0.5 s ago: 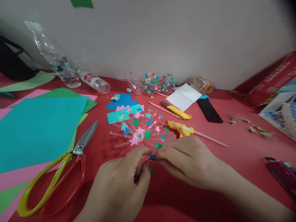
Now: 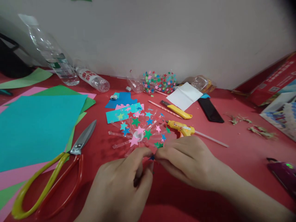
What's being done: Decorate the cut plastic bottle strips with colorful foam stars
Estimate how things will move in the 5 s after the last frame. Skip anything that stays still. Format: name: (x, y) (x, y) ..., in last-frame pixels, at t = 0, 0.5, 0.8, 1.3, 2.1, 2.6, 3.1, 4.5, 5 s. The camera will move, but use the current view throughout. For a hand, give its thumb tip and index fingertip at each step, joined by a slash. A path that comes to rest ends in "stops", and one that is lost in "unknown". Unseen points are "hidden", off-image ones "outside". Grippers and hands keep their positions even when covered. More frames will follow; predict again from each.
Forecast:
small blue foam star: (152, 158) (151, 157) (152, 155) (152, 154) (150, 152) (150, 150) (150, 150) (151, 153) (149, 153)
left hand: (143, 165)/(152, 156) (142, 163)/(151, 157) (142, 162)/(150, 155) (144, 159)/(148, 161) (145, 156)/(147, 155) (147, 153)/(147, 153) (146, 153)/(147, 155) (144, 156)/(148, 154) (143, 157)/(147, 156)
right hand: (163, 156)/(161, 163) (161, 156)/(157, 160) (165, 154)/(159, 159) (166, 154)/(160, 156) (168, 154)/(164, 158) (167, 153)/(164, 158) (168, 152)/(163, 157) (161, 155)/(157, 157) (162, 156)/(156, 157)

